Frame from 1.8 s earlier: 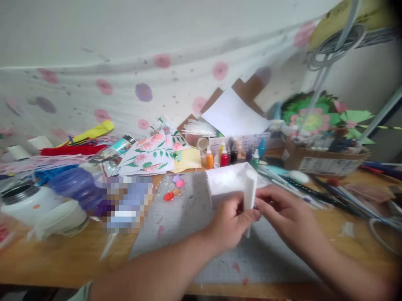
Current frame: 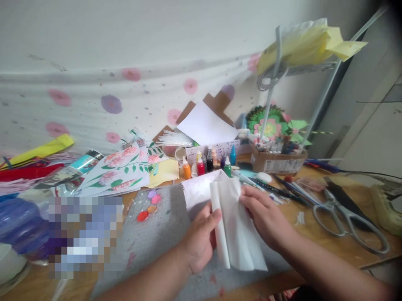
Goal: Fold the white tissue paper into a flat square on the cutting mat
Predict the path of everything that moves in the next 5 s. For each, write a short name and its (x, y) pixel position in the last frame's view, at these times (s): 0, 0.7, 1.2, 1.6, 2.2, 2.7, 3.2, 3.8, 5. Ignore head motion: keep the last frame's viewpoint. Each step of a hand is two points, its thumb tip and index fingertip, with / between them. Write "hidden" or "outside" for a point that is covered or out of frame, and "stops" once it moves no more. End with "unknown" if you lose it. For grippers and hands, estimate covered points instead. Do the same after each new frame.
white tissue paper roll: (220, 224) (208, 213) (209, 214) (211, 224) (214, 224) (213, 227) (215, 227) (211, 221) (205, 215)
white tissue sheet: (244, 227) (280, 202) (284, 205) (241, 219) (237, 215) (260, 214) (266, 213) (266, 221) (296, 240)
left hand: (222, 208)/(229, 200) (215, 205)/(218, 197) (213, 202)/(216, 196) (219, 214)/(224, 200) (216, 208)/(223, 199) (218, 205)/(217, 194) (217, 206)/(216, 199) (217, 202)/(216, 196) (207, 193)/(205, 187)
right hand: (239, 196)/(241, 205) (306, 164)/(303, 175) (317, 171)/(322, 168) (242, 193)/(247, 200) (233, 191)/(233, 202) (264, 178)/(251, 180) (276, 172)/(273, 178) (279, 178)/(293, 193) (280, 195)/(291, 214)

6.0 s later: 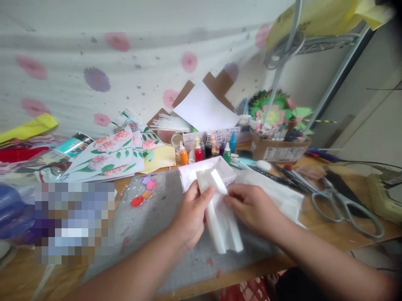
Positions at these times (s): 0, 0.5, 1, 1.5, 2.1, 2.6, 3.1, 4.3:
white tissue sheet: (227, 213) (253, 198) (263, 200) (262, 206) (264, 203) (251, 180) stops
white tissue sheet: hidden hidden hidden hidden hidden (240, 204) hidden (262, 216)
left hand: (213, 186)/(213, 180) (216, 195)/(214, 183) (217, 193)/(214, 184) (217, 188)/(213, 181) (216, 187)/(215, 182) (207, 183)/(222, 181) (215, 188)/(219, 186) (212, 187)/(213, 188)
right hand: (225, 198)/(232, 210) (259, 179)/(256, 174) (272, 161)/(256, 177) (274, 167)/(290, 187) (256, 177)/(255, 174) (241, 187)/(236, 187) unknown

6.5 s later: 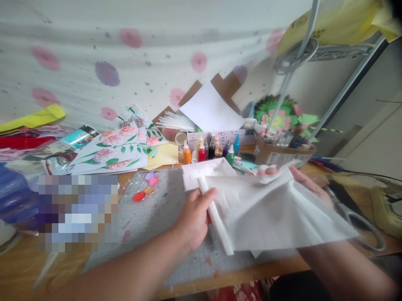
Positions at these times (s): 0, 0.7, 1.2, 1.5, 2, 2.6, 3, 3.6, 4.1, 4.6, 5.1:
white tissue paper roll: (215, 216) (213, 218) (186, 210) (96, 248) (0, 259) (27, 263) stops
white tissue sheet: hidden hidden hidden hidden hidden (258, 284) (255, 191) (278, 173) (243, 256) (240, 262) (233, 241)
white tissue sheet: (276, 213) (279, 225) (277, 226) (275, 226) (273, 227) outside (243, 251) (236, 229) (214, 230) (210, 226) (231, 239)
left hand: (218, 188)/(218, 187) (218, 191)/(219, 193) (193, 176)/(187, 183) (96, 245)/(111, 235) (9, 257)/(30, 225) (232, 237)/(230, 222) (231, 213)/(225, 217) (214, 194)/(216, 198) (207, 195)/(209, 195) (210, 194)/(214, 195) (217, 198)/(218, 199)
right hand: (286, 170)/(278, 179) (289, 182)/(299, 204) unknown

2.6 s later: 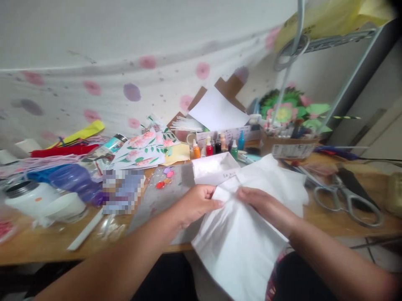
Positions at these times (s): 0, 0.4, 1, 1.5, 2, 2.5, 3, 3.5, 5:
white tissue sheet: (245, 234) (253, 177) (268, 159) (238, 222) (238, 229) (230, 211) (231, 210) (228, 209) (226, 194)
white tissue sheet: (237, 247) (238, 218) (235, 206) (218, 207) (214, 203) (229, 210) (230, 210) (228, 209) (226, 194)
left hand: (227, 205)/(228, 197) (229, 192)/(225, 195) (217, 180)/(219, 183) (213, 181)/(214, 182) (214, 180)/(218, 181) (218, 181)/(220, 182) (216, 181)/(221, 190) (215, 179)/(218, 192) (207, 175)/(206, 182)
right hand: (235, 196)/(236, 202) (267, 184)/(263, 182) (276, 153)/(291, 164) (219, 201)/(220, 201) (232, 205)/(232, 201) (228, 188)/(231, 192) (229, 187)/(232, 192) (226, 185)/(232, 191) (240, 178)/(245, 184)

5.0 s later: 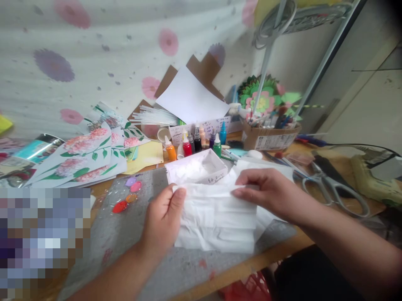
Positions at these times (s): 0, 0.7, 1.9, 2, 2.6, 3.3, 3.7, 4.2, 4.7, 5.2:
white tissue sheet: (267, 177) (267, 177) hidden hidden (216, 235) (211, 235) (208, 236) (221, 230) (228, 236) (236, 243)
white tissue sheet: (217, 217) (209, 197) (205, 222) (202, 222) (204, 228) (206, 236) (204, 236) (220, 231) (228, 236) (235, 243)
white tissue sheet: (217, 217) (209, 197) (205, 222) (202, 222) (204, 228) (206, 236) (204, 236) (220, 231) (228, 236) (235, 243)
left hand: (186, 191)/(185, 201) (188, 180)/(190, 174) (197, 191)/(203, 192) (200, 194)/(206, 196) (213, 212)/(218, 215) (193, 191)/(195, 203) (191, 193)/(191, 208) (195, 188)/(199, 195) (204, 196)/(209, 198) (205, 213)/(193, 227)
right hand: (233, 190)/(240, 196) (247, 156)/(251, 160) unknown

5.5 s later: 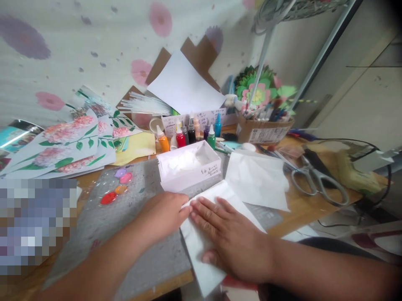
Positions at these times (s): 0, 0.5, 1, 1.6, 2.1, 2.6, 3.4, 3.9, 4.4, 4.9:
white tissue sheet: (258, 180) (258, 180) (258, 180) (258, 180) (258, 180) (256, 180) (286, 156) (255, 195) (229, 212) (227, 229)
white tissue sheet: (220, 234) (213, 236) (213, 227) stops
white tissue sheet: (220, 234) (213, 237) (213, 229) stops
white tissue sheet: (220, 234) (213, 237) (213, 229) stops
left hand: (187, 205)/(181, 216) (189, 206)/(177, 218) (185, 198)/(178, 202) (202, 206)/(205, 207) (231, 257)/(241, 222) unknown
right hand: (199, 263)/(190, 214) (213, 250)/(211, 195) outside/(187, 235) (247, 226)/(229, 213) (263, 157)/(266, 148) (248, 163)/(248, 155) (296, 143)/(301, 140) (262, 138)/(266, 142) (251, 186)/(229, 176) (230, 223)/(207, 172)

